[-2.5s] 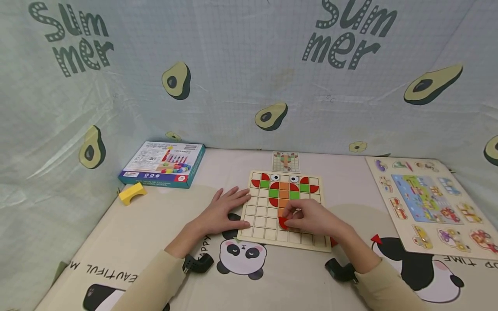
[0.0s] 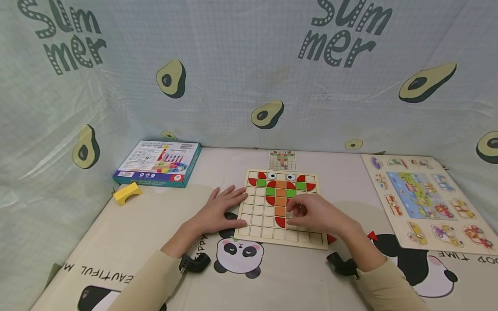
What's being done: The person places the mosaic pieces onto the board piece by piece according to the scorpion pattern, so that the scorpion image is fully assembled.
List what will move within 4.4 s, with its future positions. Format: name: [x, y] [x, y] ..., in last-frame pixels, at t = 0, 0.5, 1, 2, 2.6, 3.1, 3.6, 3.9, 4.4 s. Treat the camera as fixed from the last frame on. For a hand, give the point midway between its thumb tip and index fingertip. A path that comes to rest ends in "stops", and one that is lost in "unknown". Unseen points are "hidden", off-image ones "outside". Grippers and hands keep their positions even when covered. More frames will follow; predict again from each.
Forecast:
red triangle mosaic piece: [331, 239] [331, 239] [331, 239] [330, 237] [329, 233] [329, 231] [328, 230] [329, 229] [328, 224]
right hand: [284, 220] [295, 217] [316, 227] [325, 237] [324, 234] [325, 232] [325, 229] [324, 230] [325, 225]

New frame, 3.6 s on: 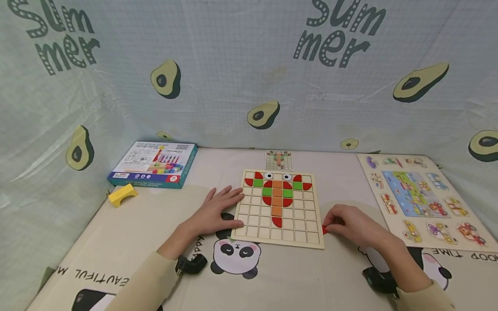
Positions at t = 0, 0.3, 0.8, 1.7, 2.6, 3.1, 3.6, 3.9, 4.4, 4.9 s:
red triangle mosaic piece: [325, 230] [326, 228] [325, 224] [325, 222] [328, 218] [314, 221] [295, 222] [290, 224] stops
right hand: [321, 229] [321, 230] [322, 224] [320, 223] [322, 221] [310, 224] [291, 225] [287, 226] [287, 223] [283, 226]

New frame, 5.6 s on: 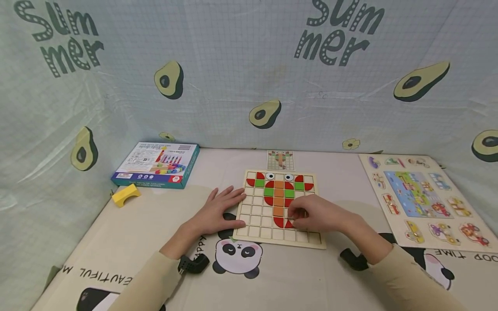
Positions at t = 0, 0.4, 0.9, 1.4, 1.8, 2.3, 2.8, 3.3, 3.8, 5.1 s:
red triangle mosaic piece: hidden hidden [369, 234] [369, 234] [370, 234] [355, 229] [317, 225] [294, 231] [291, 233] [288, 233]
right hand: [289, 222] [312, 215] [351, 223] [365, 232] [367, 235] [352, 231] [317, 228] [293, 235] [290, 237] [287, 235]

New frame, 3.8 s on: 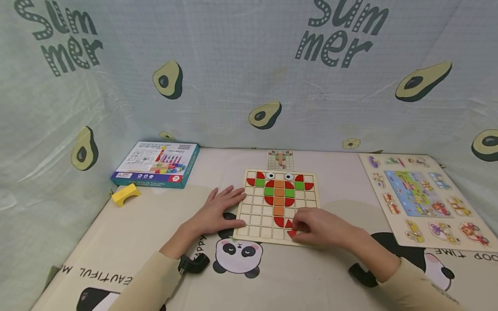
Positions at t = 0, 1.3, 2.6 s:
right hand: [290, 237] [288, 235] [308, 218]

